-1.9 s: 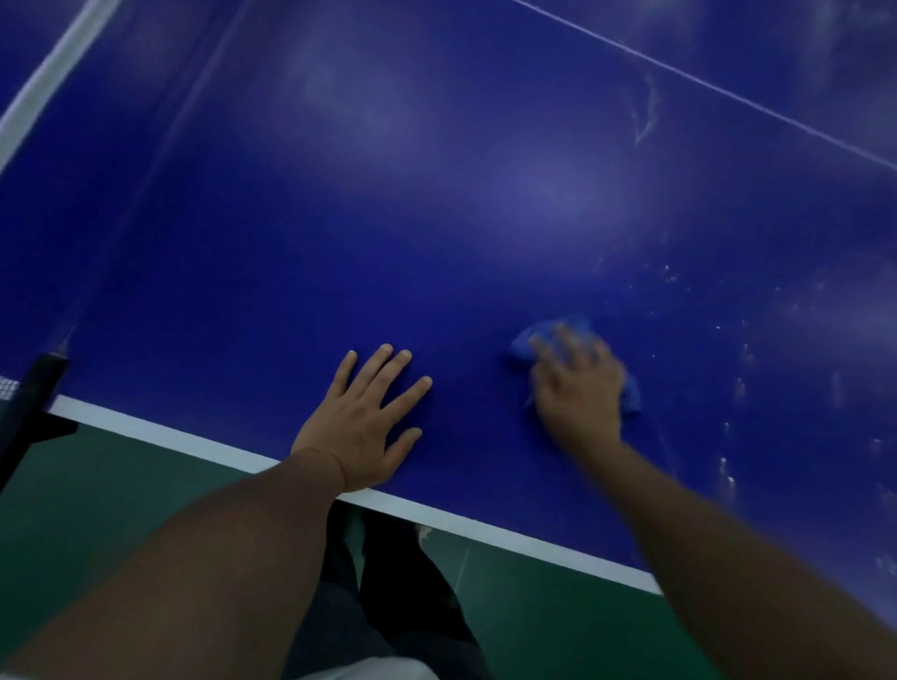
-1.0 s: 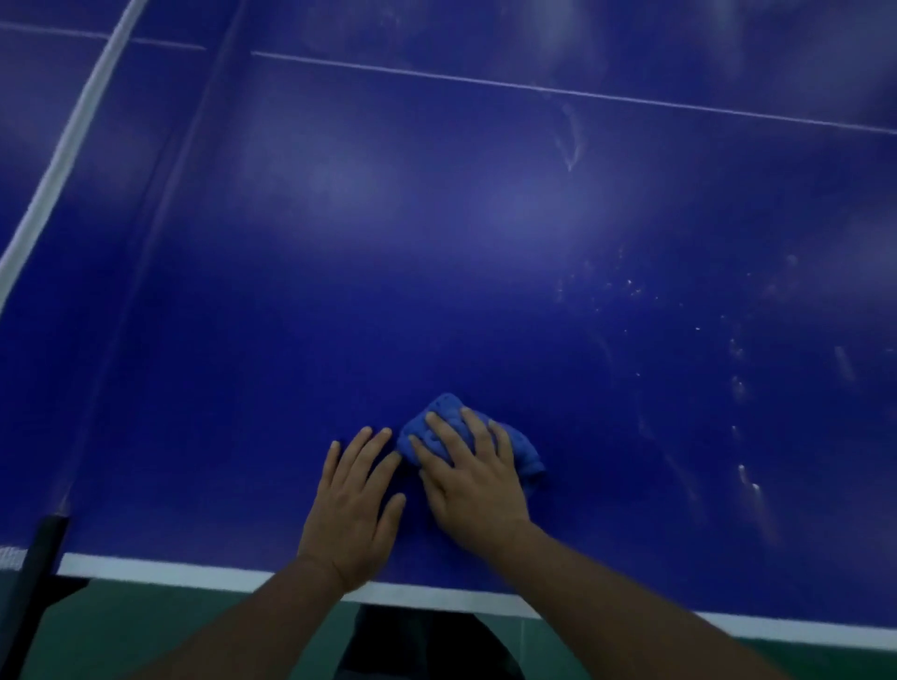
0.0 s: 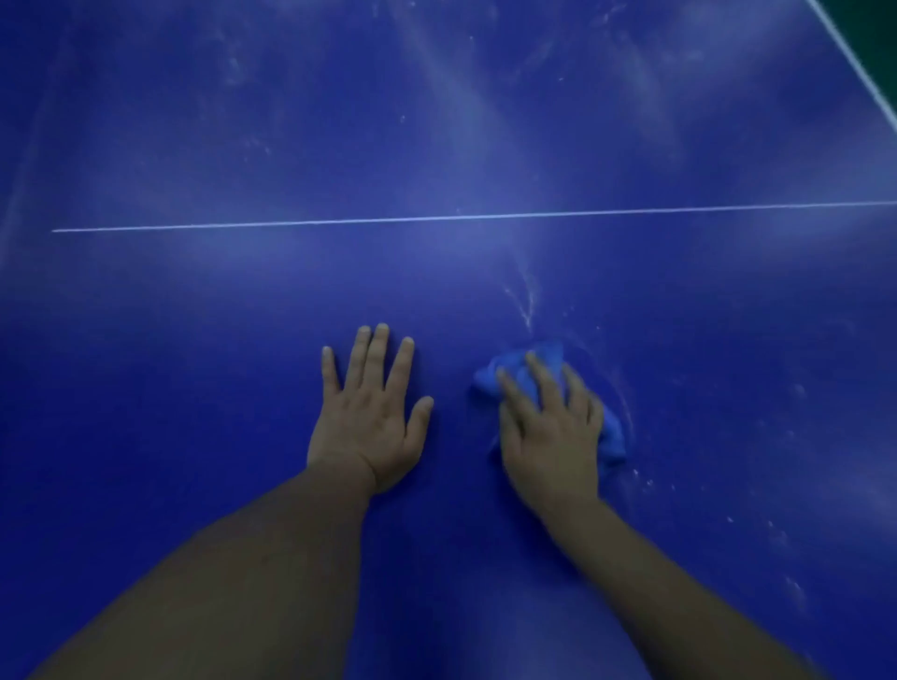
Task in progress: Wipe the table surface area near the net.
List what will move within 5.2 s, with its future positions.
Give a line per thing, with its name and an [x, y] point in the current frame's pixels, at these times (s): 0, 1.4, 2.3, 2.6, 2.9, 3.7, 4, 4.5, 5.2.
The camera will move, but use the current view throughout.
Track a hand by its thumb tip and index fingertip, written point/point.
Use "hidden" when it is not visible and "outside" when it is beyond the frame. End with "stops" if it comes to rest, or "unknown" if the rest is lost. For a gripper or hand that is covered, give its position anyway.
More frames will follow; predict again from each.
blue cleaning cloth: [549, 397] [533, 237] [467, 287] [634, 266] [484, 383] [526, 647] outside outside outside
left hand: [425, 396]/[402, 335] [418, 399]/[401, 347] [419, 399]/[400, 348] [424, 398]/[402, 346] [417, 401]/[401, 342] outside/[415, 615] outside/[403, 668] outside outside
right hand: [506, 406]/[504, 372] [502, 220]/[502, 205] [430, 291]/[428, 274] [608, 240]/[617, 225] [441, 408]/[433, 383] outside/[464, 639] outside outside outside

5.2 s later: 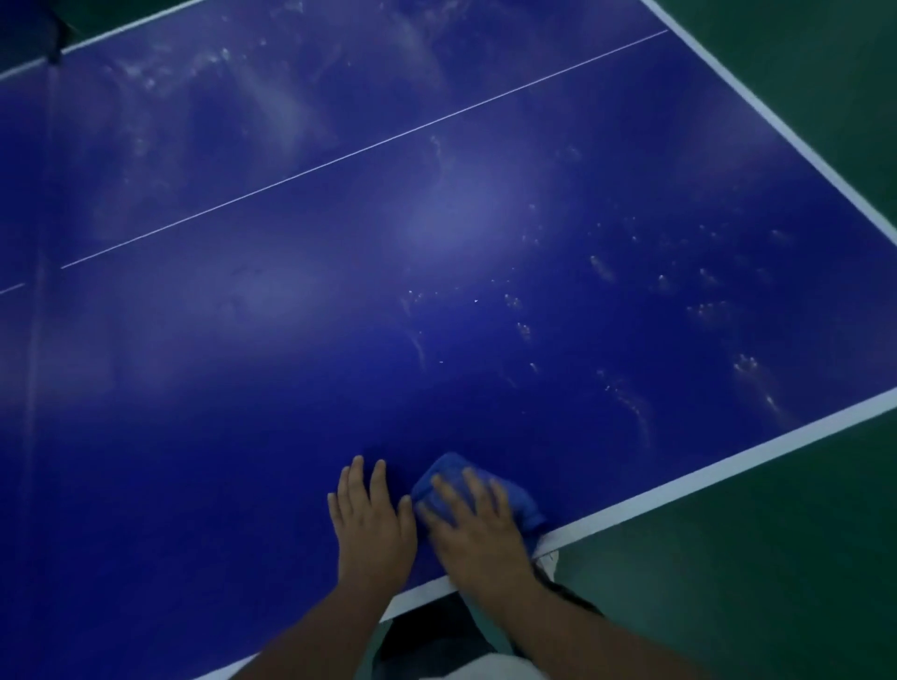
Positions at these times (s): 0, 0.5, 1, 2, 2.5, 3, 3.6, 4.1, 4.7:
blue cleaning cloth: [476, 498] [618, 403] [554, 379] [410, 429] [390, 425] [397, 376] [374, 351] [373, 310] [382, 223]
left hand: [404, 501]/[379, 468] [425, 507]/[394, 468] [379, 497]/[355, 448] [355, 487]/[339, 436] [326, 466]/[325, 436] [304, 383]/[291, 365] [305, 355]/[291, 338] [318, 328]/[305, 315] [353, 262]/[330, 246]
right hand: [439, 540]/[428, 511] [577, 431]/[570, 412] [519, 395]/[511, 373] [384, 462]/[379, 444] [356, 458]/[350, 434] [371, 409]/[361, 386] [359, 380]/[342, 365] [351, 341]/[335, 327] [361, 239]/[356, 228]

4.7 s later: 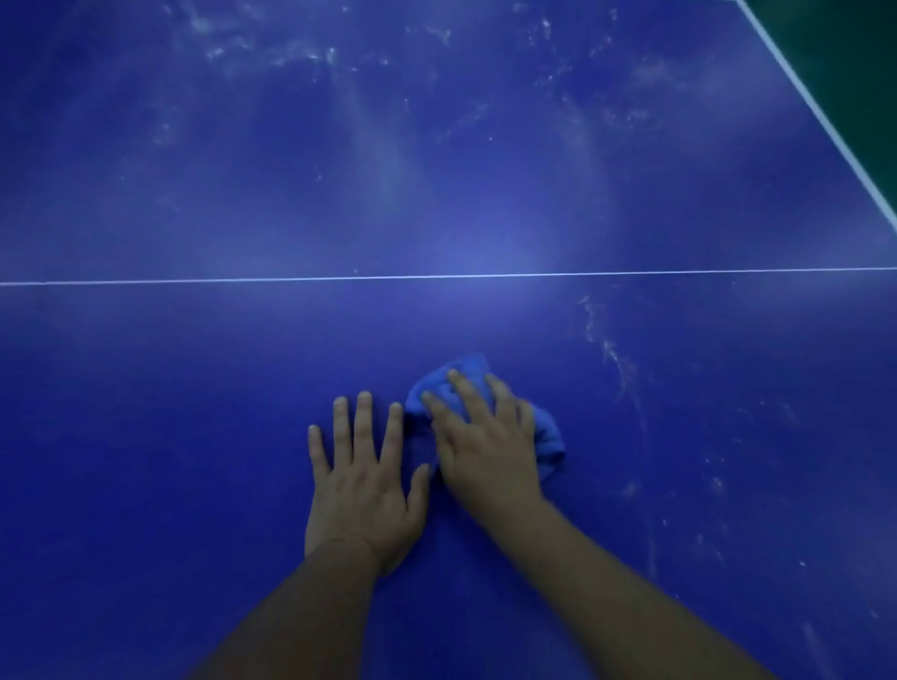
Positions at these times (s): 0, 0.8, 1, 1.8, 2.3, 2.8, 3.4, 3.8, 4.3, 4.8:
blue cleaning cloth: [482, 411] [656, 318] [480, 378] [550, 430] outside outside outside outside outside outside
left hand: [420, 465]/[390, 411] [426, 463]/[396, 410] [425, 463]/[397, 411] [423, 462]/[399, 400] [425, 473]/[401, 407] outside outside outside outside outside
right hand: [444, 427]/[438, 396] [630, 289]/[637, 277] [442, 379]/[443, 356] [521, 452]/[501, 428] outside outside outside outside outside outside

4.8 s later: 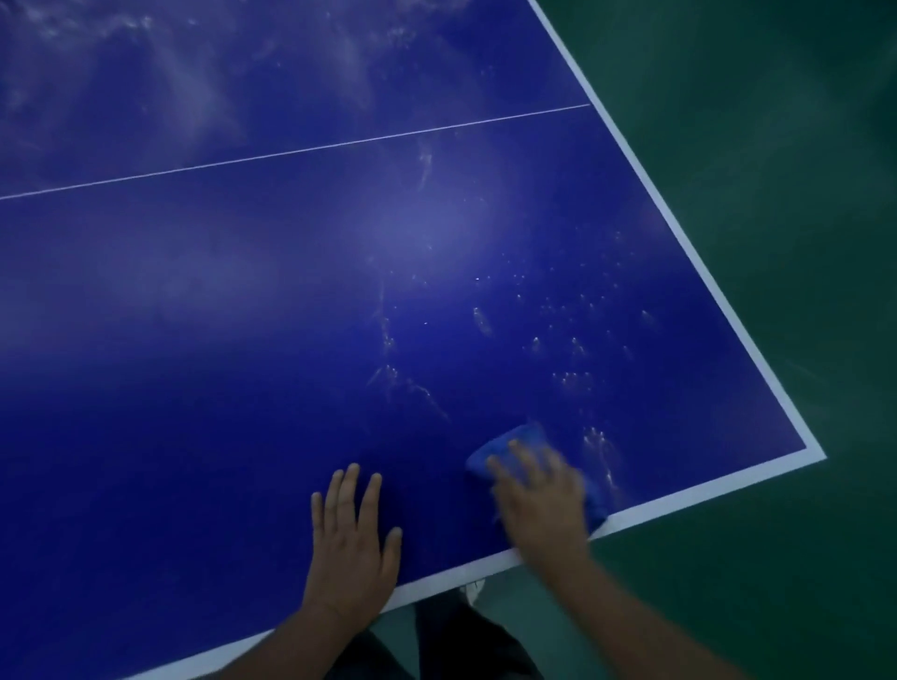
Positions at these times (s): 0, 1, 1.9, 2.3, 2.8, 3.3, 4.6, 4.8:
blue cleaning cloth: [537, 474] [427, 503] [379, 356] [360, 399] [454, 287] [457, 202] [420, 172] [430, 163]
left hand: [393, 528]/[372, 481] [316, 520]/[296, 486] [282, 394]/[264, 356] [283, 397]/[268, 362] [284, 398]/[268, 362] [313, 325]/[296, 298] [351, 256]/[325, 238] [351, 255]/[324, 236]
right hand: [501, 491]/[495, 464] [399, 541]/[385, 512] [355, 372]/[350, 351] [338, 421]/[332, 395] [423, 287]/[432, 277] [429, 196]/[433, 187] [397, 168]/[397, 159] [408, 165]/[406, 158]

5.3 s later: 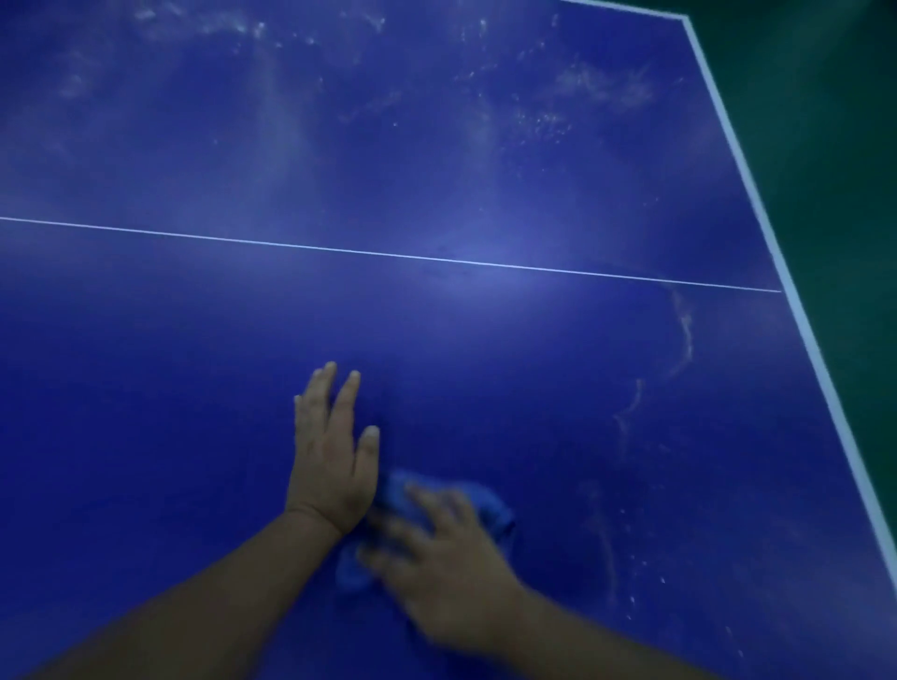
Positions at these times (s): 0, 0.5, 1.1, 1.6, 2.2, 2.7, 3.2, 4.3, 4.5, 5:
blue cleaning cloth: [425, 526] [463, 363] [389, 518] outside outside outside outside outside outside outside
left hand: [371, 422]/[352, 375] [321, 546]/[306, 483] [311, 558]/[291, 482] outside outside outside outside outside outside outside
right hand: [394, 589]/[366, 554] [421, 381]/[412, 354] [341, 565]/[329, 529] outside/[387, 651] outside outside outside outside outside outside

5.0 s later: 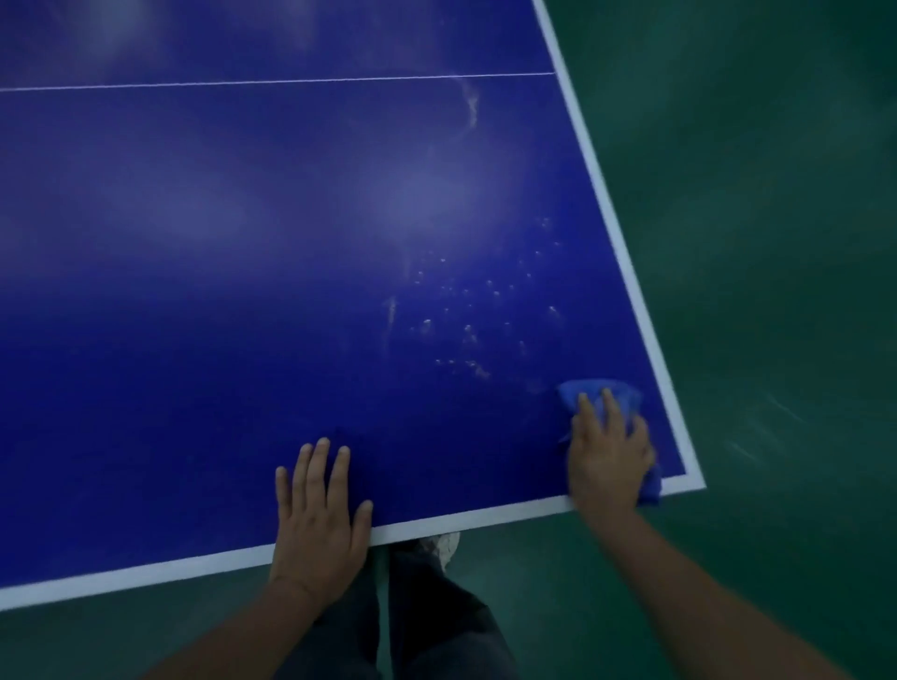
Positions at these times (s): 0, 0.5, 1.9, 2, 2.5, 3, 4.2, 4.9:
blue cleaning cloth: [611, 432] [348, 483] outside outside [106, 458] [301, 421] [411, 442] [619, 388]
left hand: [367, 494]/[338, 454] [192, 516]/[170, 482] outside outside [16, 523]/[3, 502] [176, 497]/[163, 452] [325, 475]/[310, 431] [477, 440]/[450, 401]
right hand: [581, 426]/[582, 405] [329, 533]/[311, 496] outside outside [72, 499]/[71, 465] [266, 448]/[271, 416] [372, 471]/[370, 438] [593, 398]/[578, 371]

